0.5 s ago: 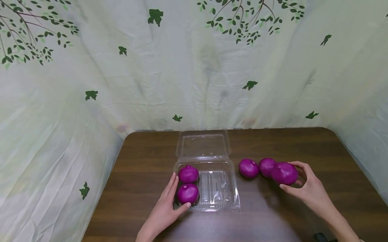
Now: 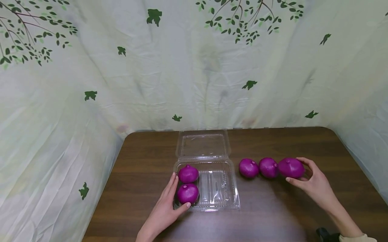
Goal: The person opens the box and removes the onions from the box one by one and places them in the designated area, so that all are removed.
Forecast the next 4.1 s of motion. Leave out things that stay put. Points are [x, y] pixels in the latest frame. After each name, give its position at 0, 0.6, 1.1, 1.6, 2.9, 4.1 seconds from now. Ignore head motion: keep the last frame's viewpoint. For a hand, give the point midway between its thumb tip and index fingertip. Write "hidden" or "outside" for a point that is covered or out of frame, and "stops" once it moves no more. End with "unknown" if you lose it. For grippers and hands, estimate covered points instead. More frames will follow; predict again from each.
right hand: [286, 168] [286, 168] [287, 169] [288, 171] [254, 172] [202, 181]

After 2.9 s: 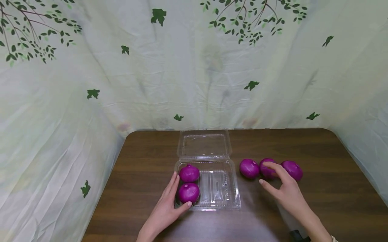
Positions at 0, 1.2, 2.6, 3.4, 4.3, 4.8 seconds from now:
purple onion: [190, 174] [190, 174] [189, 174] [192, 174] [199, 180] [206, 181]
right hand: [256, 172] [204, 181] [181, 171] [183, 173] [190, 180] [197, 181]

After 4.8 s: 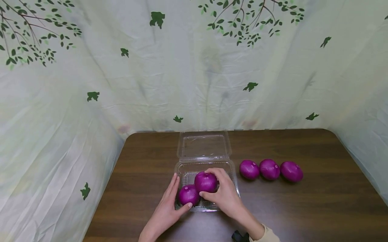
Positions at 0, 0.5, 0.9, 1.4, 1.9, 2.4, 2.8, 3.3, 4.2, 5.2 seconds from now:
purple onion: [206, 182] [216, 182] [224, 182] [236, 184] [250, 184] [253, 190] stops
right hand: [197, 183] [208, 184] [216, 184] [230, 185] [244, 183] [247, 190] [246, 191] [249, 189] [235, 187] [197, 192]

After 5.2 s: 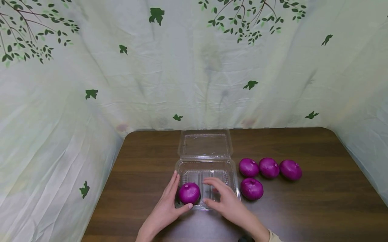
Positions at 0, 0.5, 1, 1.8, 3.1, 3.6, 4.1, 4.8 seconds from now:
purple onion: [190, 193] [190, 193] [189, 193] [192, 190] [212, 181] [227, 179] [245, 183] [266, 185]
right hand: [196, 191] [183, 191] [180, 190] [183, 186] [207, 181] [222, 179] [240, 182] [261, 183]

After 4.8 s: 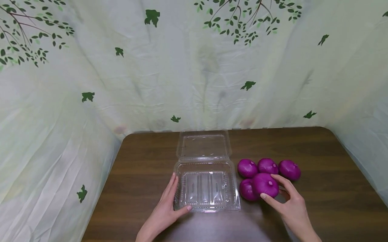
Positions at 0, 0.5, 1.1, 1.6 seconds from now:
purple onion: [265, 186] [274, 189] stops
right hand: [260, 184] [269, 186] stops

